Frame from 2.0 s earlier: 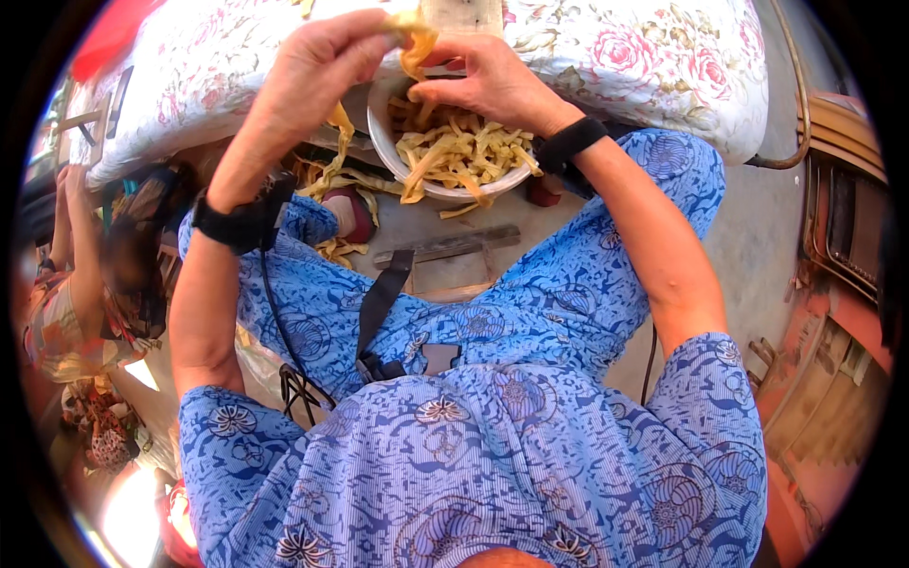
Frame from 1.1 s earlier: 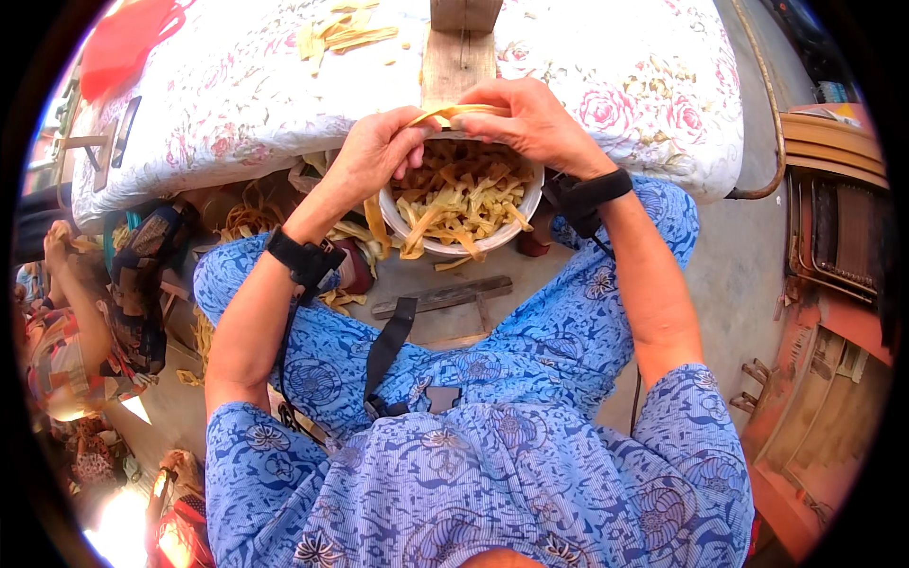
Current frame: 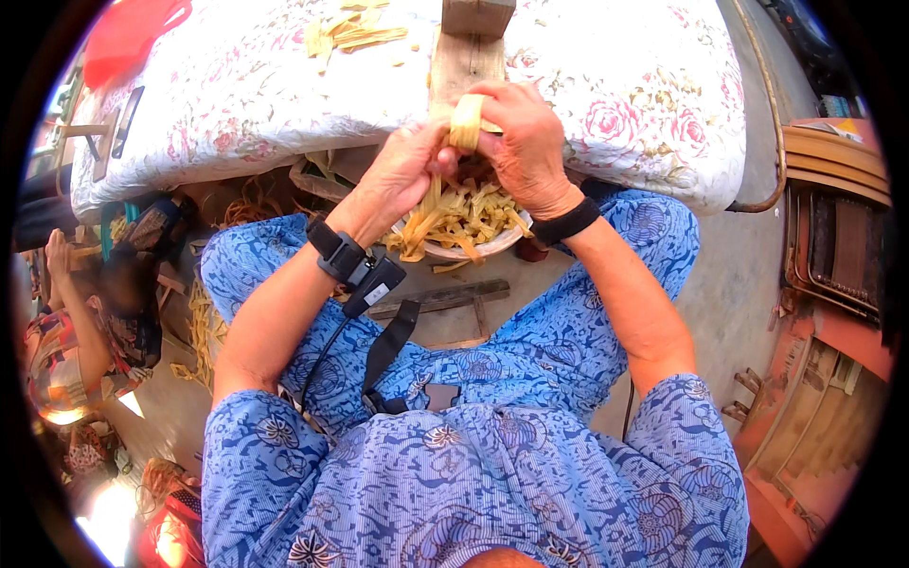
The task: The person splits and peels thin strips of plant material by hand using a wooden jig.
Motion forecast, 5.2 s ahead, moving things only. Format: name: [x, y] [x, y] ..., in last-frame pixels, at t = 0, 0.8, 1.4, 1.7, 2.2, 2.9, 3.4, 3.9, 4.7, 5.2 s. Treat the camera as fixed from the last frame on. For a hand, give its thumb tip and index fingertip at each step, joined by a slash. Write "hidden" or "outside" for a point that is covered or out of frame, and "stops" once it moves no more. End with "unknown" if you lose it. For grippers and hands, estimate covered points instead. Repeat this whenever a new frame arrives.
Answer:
long pale yellow strip: [464, 125] [485, 93] [467, 116] [467, 116] [464, 89] [467, 86] [472, 124] [475, 139] [465, 155] [463, 126]
left hand: [454, 121]/[468, 126] [451, 107]/[463, 126] [443, 124]/[442, 150] [437, 126]/[436, 151] [439, 88]/[437, 112] [458, 91]/[459, 94] [469, 138]/[480, 128] [464, 145]/[470, 129] [482, 152]/[491, 167] [474, 126]/[468, 138]
right hand: [465, 126]/[463, 110] [522, 70]/[515, 64] [488, 86]/[482, 99] [479, 102]/[472, 104] [491, 68]/[493, 76] [510, 98]/[516, 110] [504, 112]/[496, 111] [500, 123]/[514, 143] [467, 157]/[457, 138] [475, 136]/[476, 133]

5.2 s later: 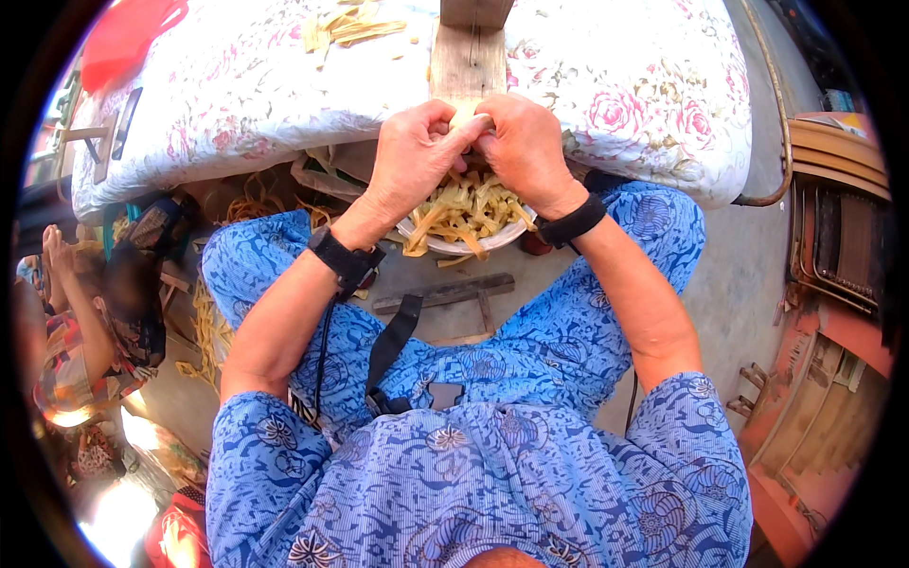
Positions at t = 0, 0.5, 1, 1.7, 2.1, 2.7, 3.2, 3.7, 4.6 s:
long pale yellow strip: [463, 119] [492, 92] [474, 117] [459, 50] [468, 103] [466, 170] [452, 151] [467, 105] [470, 96]
left hand: [475, 119]/[469, 131] [465, 103]/[476, 123] [447, 125]/[451, 146] [435, 45]/[436, 47] [469, 110]/[473, 102] [454, 140]/[453, 133] [490, 154]/[493, 160] [467, 109]/[464, 124] [450, 107]/[454, 129]
right hand: [476, 129]/[477, 125] [544, 58]/[534, 55] [460, 115]/[461, 114] [487, 43]/[496, 49] [498, 95]/[493, 91] [467, 170]/[462, 193] [464, 151]/[463, 143] [466, 120]/[467, 121] [474, 94]/[473, 97]

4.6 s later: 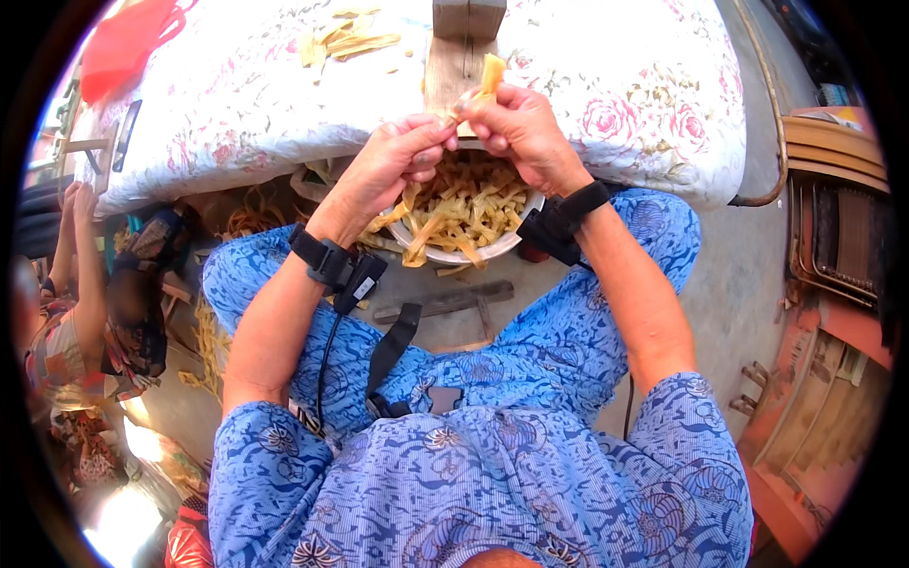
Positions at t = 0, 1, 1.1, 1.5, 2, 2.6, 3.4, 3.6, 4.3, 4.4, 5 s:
long pale yellow strip: [463, 111] [466, 115] [455, 114] [482, 153] [462, 132] [460, 125] [476, 114] [464, 102] [447, 83] [468, 119] [482, 160]
left hand: [444, 121]/[448, 143] [461, 123]/[467, 118] [444, 126]/[454, 123] [460, 151]/[466, 138] [463, 141]/[474, 161] [448, 113]/[464, 129] [455, 130]/[458, 155] [445, 105]/[442, 129] [439, 91]/[444, 96] [462, 127]/[466, 129] [464, 142]/[461, 138]
right hand: [467, 108]/[466, 111] [488, 107]/[485, 104] [498, 102]/[492, 99] [473, 133]/[471, 163] [461, 126]/[436, 126] [468, 135]/[474, 143] [473, 115]/[475, 125] [480, 81]/[490, 94] [484, 96]/[494, 95] [482, 118]/[484, 116] [471, 158]/[466, 183]

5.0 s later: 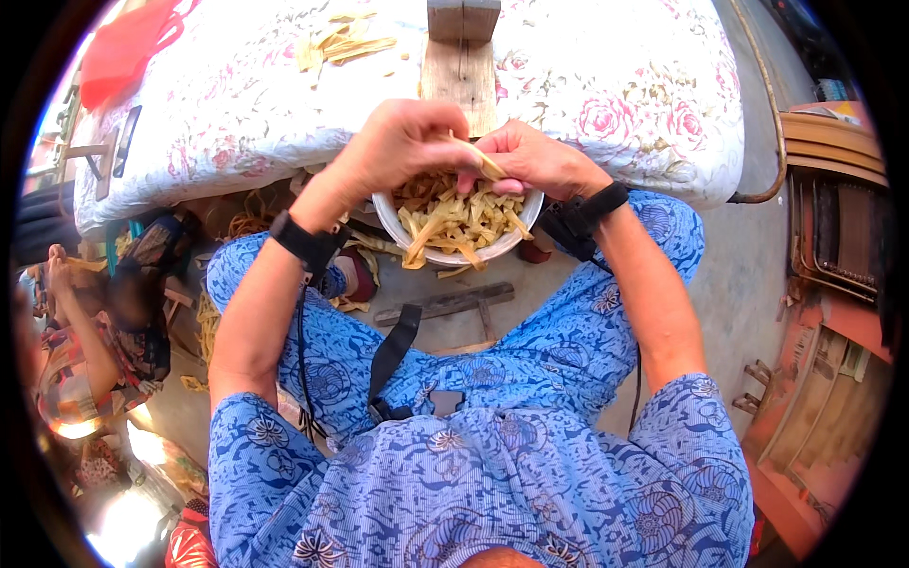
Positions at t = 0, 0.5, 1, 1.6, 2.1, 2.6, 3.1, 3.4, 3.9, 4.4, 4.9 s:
long pale yellow strip: [480, 159] [462, 137] [466, 118] [471, 114] [457, 48] [461, 104] [477, 159] [464, 162] [464, 155] [465, 133] [451, 115]
left hand: [461, 141]/[458, 137] [488, 148]/[493, 162] [467, 123]/[471, 134] [453, 124]/[460, 147] [441, 51]/[441, 62] [461, 112]/[460, 109] [465, 152]/[475, 136] [444, 131]/[446, 140] [481, 168]/[495, 185] [443, 119]/[460, 130] [452, 120]/[447, 106]
right hand: [469, 157]/[464, 182] [460, 138]/[458, 128] [475, 134]/[476, 136] [480, 109]/[473, 114] [485, 40]/[484, 47] [482, 109]/[488, 106] [476, 131]/[483, 154] [457, 171]/[452, 183] [452, 165]/[445, 144] [462, 131]/[468, 141] [468, 126]/[462, 125]

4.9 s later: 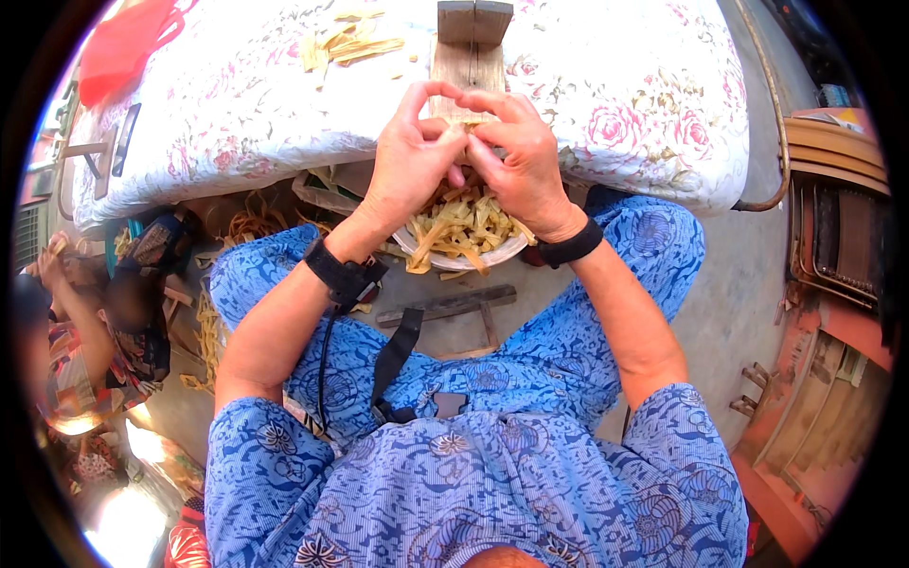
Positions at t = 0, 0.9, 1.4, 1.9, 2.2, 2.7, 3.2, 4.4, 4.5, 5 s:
long pale yellow strip: [462, 122] [471, 87] [452, 68] [457, 137] [479, 176] [462, 145] [466, 124] [476, 117] [475, 111] [439, 64]
left hand: [463, 127]/[458, 113] [454, 87]/[458, 103] [444, 76]/[448, 79] [441, 145]/[446, 146] [475, 180]/[474, 167] [463, 147]/[472, 163] [452, 118]/[466, 127] [457, 129]/[465, 149] [455, 112]/[461, 131] [433, 60]/[433, 72]
right hand: [479, 135]/[472, 133] [501, 69]/[503, 80] [489, 92]/[499, 90] [491, 130]/[479, 123] [471, 151]/[472, 177] [463, 147]/[444, 147] [476, 130]/[482, 119] [477, 117]/[477, 123] [503, 94]/[503, 102] [497, 59]/[499, 70]

